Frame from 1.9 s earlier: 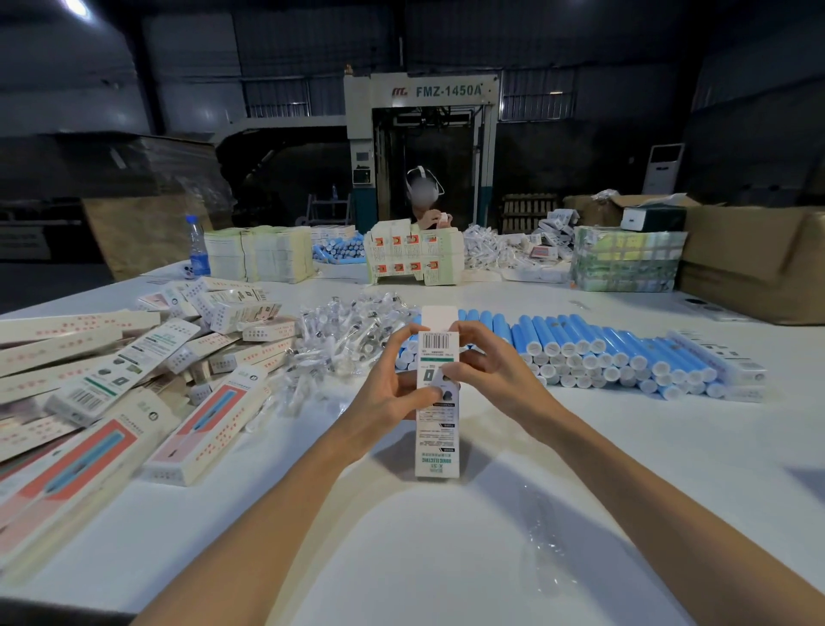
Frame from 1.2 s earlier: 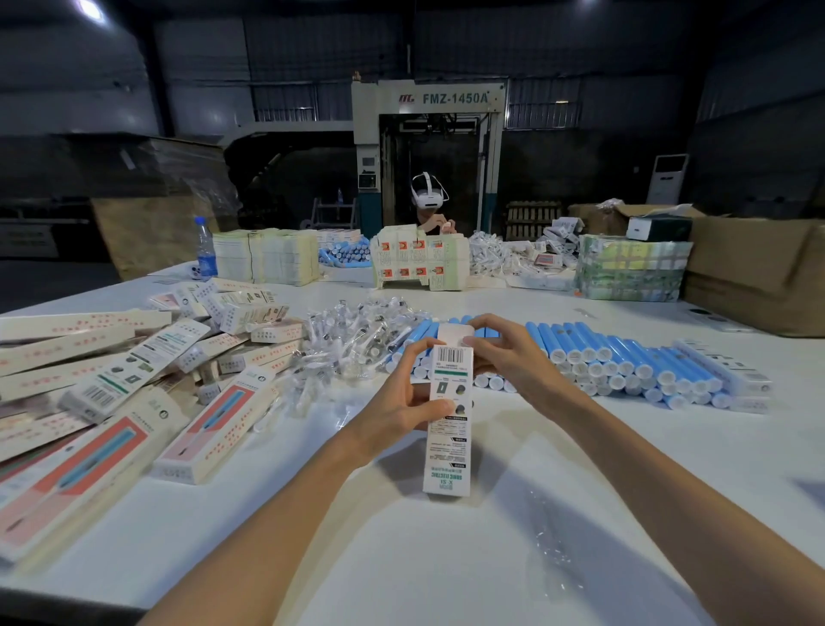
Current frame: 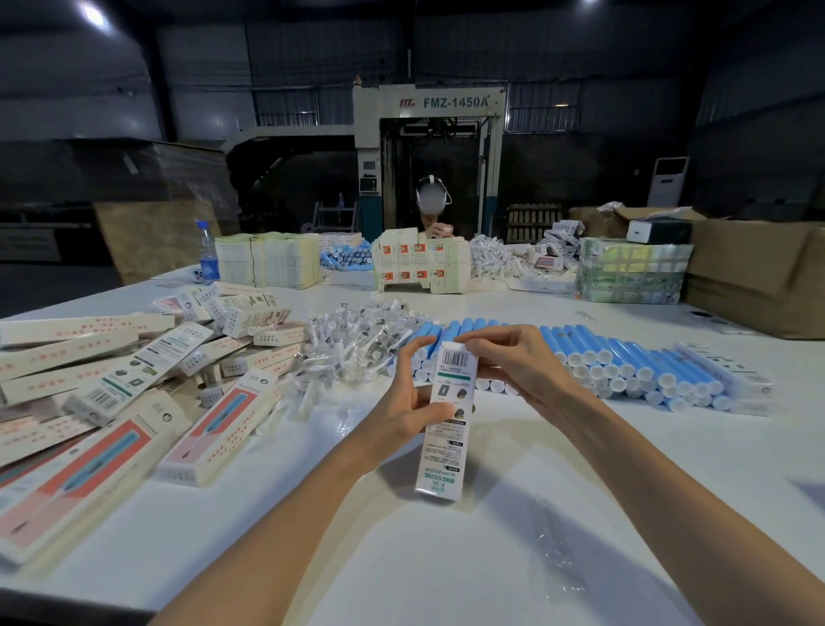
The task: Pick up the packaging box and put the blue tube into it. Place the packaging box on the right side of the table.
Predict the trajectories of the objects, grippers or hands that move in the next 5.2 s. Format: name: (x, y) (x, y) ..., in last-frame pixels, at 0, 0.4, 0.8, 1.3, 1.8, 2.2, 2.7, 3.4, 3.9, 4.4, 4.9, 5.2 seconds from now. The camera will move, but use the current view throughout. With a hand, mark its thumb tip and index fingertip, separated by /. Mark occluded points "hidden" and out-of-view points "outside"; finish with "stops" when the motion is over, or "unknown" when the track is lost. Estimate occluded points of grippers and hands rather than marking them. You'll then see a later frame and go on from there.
white and pink packaging box: (447, 422) (449, 427) (448, 425) (440, 431) (436, 438) (439, 440) (437, 437) (464, 415) (754, 421) outside outside outside
left hand: (451, 408)/(436, 343) (458, 410)/(448, 342) (454, 405)/(445, 347) (444, 381)/(438, 342) (436, 367)/(436, 352) (440, 370)/(438, 349) (439, 366)/(440, 357) (427, 365)/(423, 349) (470, 445)/(489, 435) (453, 449)/(478, 447) (462, 450)/(489, 459) (446, 441)/(473, 451)
right hand: (468, 346)/(456, 346) (468, 352)/(459, 354) (460, 352)/(451, 346) (452, 361)/(443, 346) (448, 368)/(443, 359) (451, 370)/(447, 361) (451, 369)/(454, 366) (468, 390)/(448, 394) (741, 429)/(742, 406) outside outside (565, 374)/(551, 374)

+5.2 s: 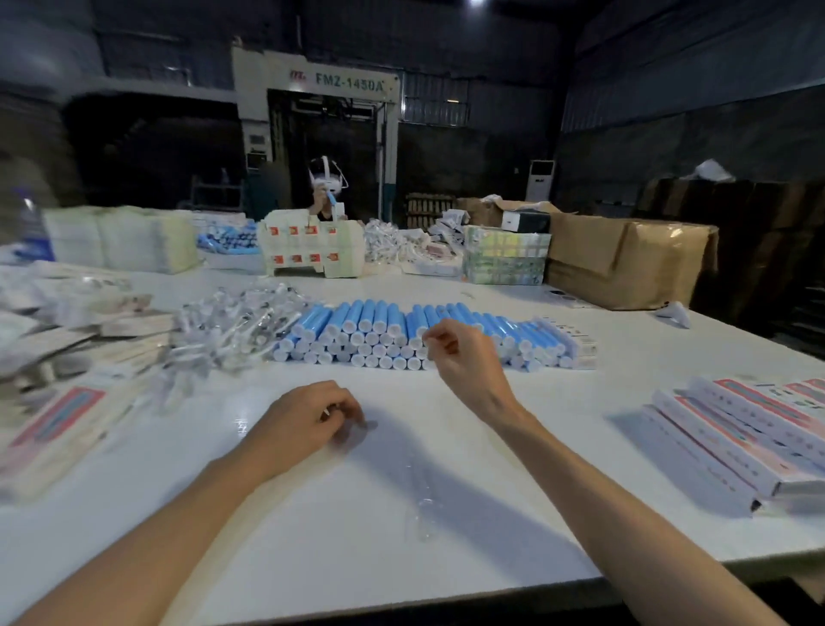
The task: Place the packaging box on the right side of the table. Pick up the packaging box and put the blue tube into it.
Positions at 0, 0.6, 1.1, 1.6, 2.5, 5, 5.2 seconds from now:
white and pink packaging box: (52, 432) (52, 432) (71, 381) (187, 329) (303, 350) (292, 368) (299, 368)
plastic-wrapped brush head: hidden hidden hidden hidden hidden (282, 260) (344, 261)
left hand: (330, 418)/(355, 423) (180, 383)/(125, 348) (80, 425)/(23, 372) (181, 322)/(145, 319) (304, 343)/(309, 336) (310, 353)/(313, 351) (312, 353)/(312, 345)
right hand: (436, 344)/(424, 345) (346, 384)/(331, 383) (339, 382)/(327, 383) (385, 335)/(374, 328) (469, 309)/(473, 310) (278, 263)/(286, 236) (343, 255)/(352, 242)

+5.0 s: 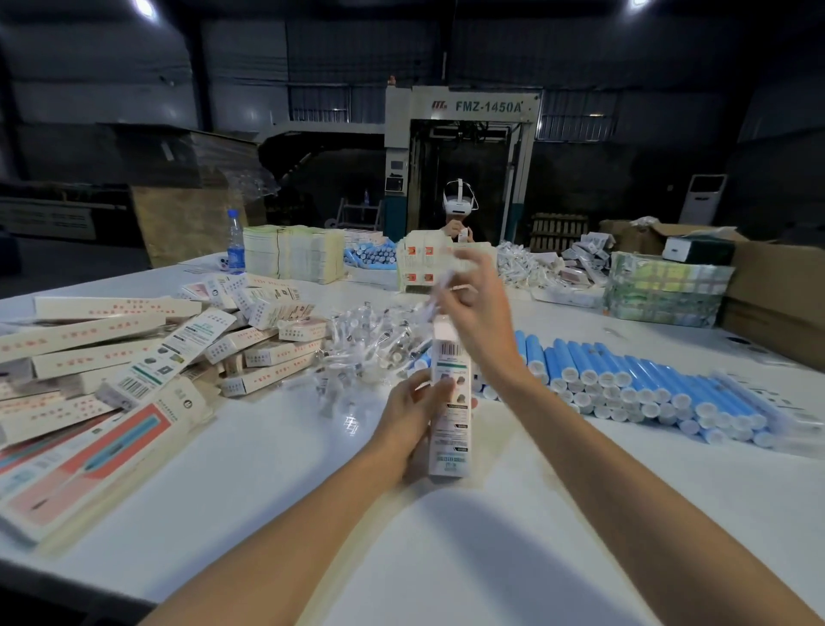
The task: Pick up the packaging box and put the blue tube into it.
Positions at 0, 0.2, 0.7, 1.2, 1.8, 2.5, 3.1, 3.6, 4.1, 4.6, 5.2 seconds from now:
white and pink packaging box: (450, 403) (456, 404) (459, 405) (458, 402) (463, 409) (461, 412) (462, 418) (464, 418) (464, 420) (464, 423) (497, 407)
plastic-wrapped brush head: (441, 287) (499, 291) (462, 310) hidden hidden hidden hidden hidden hidden hidden hidden
left hand: (454, 382)/(455, 380) (457, 383)/(455, 373) (460, 384)/(459, 371) (462, 382)/(465, 369) (464, 383)/(453, 333) (461, 387)/(454, 340) (466, 390)/(455, 345) (465, 392)/(447, 344) (465, 390)/(459, 337) (466, 391)/(458, 345) (477, 393)/(450, 344)
right hand: (437, 289)/(448, 263) (500, 285)/(510, 271) (455, 310)/(465, 298) (491, 316)/(484, 324) (474, 366)/(471, 340) (478, 327)/(480, 322) (482, 328)/(482, 339) (481, 345)/(480, 347) (479, 355)/(479, 350) (479, 357)/(474, 352) (501, 397)/(481, 388)

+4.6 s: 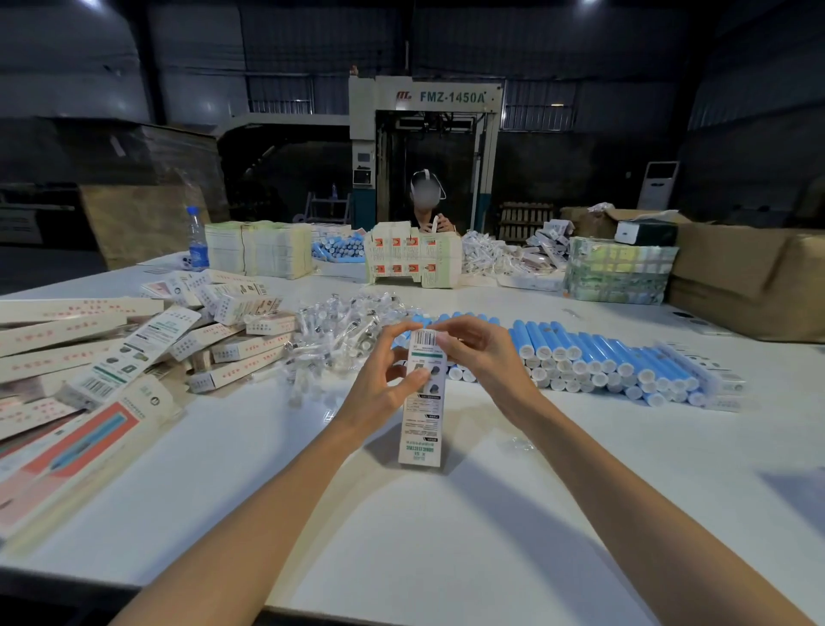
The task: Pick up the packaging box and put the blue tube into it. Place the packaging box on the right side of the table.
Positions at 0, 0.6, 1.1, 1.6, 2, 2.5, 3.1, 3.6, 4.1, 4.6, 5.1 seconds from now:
white and pink packaging box: (424, 398) (452, 380) (712, 407) outside outside hidden hidden hidden hidden hidden hidden
white and pink packaging box: (269, 325) (269, 325) (269, 325) (269, 325) (269, 325) (269, 325) (270, 321) (285, 325) (286, 317) (367, 338) (402, 362)
left hand: (428, 370)/(419, 328) (438, 371)/(412, 327) (450, 422)/(471, 415) (451, 429)/(475, 430) (448, 430)/(465, 437) (404, 393)/(410, 397) (288, 315)/(287, 311) (280, 332)/(271, 312) (294, 332)/(262, 329) (358, 321)/(363, 330) (389, 355)/(403, 350)
right hand: (439, 338)/(434, 333) (458, 372)/(442, 366) (722, 425)/(725, 404) outside (795, 429)/(796, 421) (420, 374)/(414, 382) (409, 389)/(400, 394) (410, 387)/(402, 393) (411, 390)/(403, 396) (499, 323)/(496, 318) (522, 344)/(521, 335)

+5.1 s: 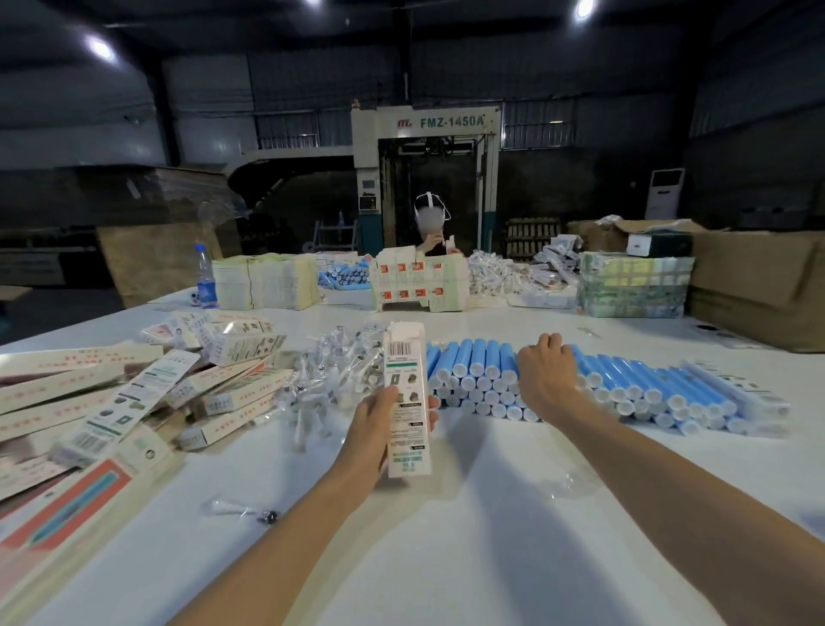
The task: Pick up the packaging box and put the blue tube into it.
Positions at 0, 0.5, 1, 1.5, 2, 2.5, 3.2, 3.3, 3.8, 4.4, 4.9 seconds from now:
white and pink packaging box: (407, 403) (412, 413) (421, 421) (407, 416) (300, 397) (288, 401) (456, 419) (461, 428) (460, 431) (460, 430) (462, 438)
blue tube: (531, 364) (522, 315) (455, 297) hidden hidden hidden hidden hidden hidden hidden hidden
plastic-wrapped brush head: hidden hidden hidden hidden hidden (333, 424) (493, 298) (483, 310) (467, 333) hidden hidden
left hand: (395, 393)/(410, 386) (413, 394)/(425, 391) (431, 403)/(431, 396) (414, 396)/(419, 388) (301, 373)/(311, 373) (285, 382)/(304, 376) (463, 408)/(455, 393) (472, 413)/(464, 401) (470, 412)/(463, 399) (468, 411)/(461, 401) (470, 409)/(439, 345)
right hand: (537, 372)/(536, 362) (529, 331)/(530, 332) (446, 297)/(487, 240) (426, 344)/(423, 331) (368, 436)/(336, 416) (341, 428)/(332, 427) (498, 288)/(507, 273) (486, 294)/(493, 281) (472, 321)/(469, 306) (467, 342)/(462, 339) (469, 392)/(464, 358)

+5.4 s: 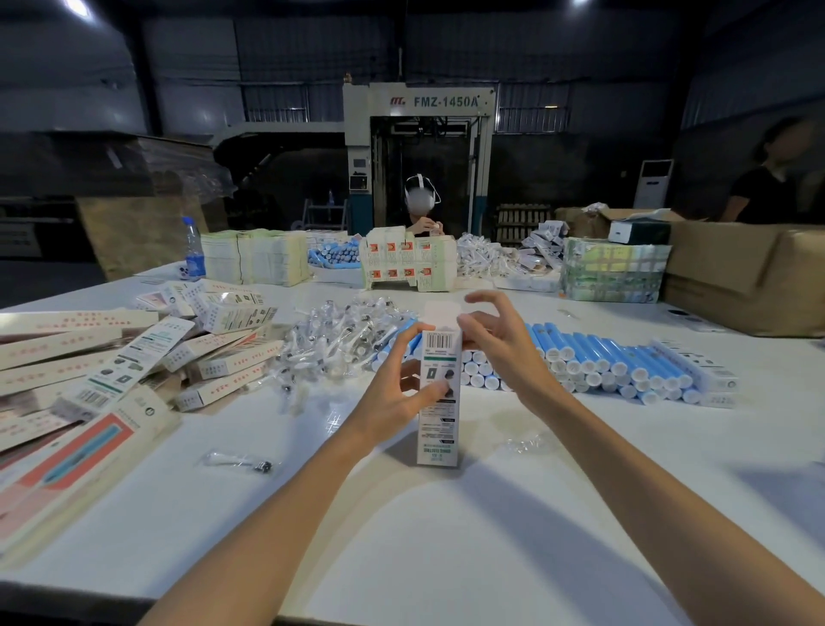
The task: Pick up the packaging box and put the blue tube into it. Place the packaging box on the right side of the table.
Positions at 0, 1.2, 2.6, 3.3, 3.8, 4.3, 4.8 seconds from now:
white and pink packaging box: (440, 395) (440, 399) (484, 418) outside outside outside outside
left hand: (449, 379)/(432, 326) (449, 383)/(421, 327) (473, 426)/(447, 365) (475, 452)/(496, 457) unknown
right hand: (462, 313)/(462, 305) (450, 328)/(446, 328) (480, 408)/(475, 385) outside unknown

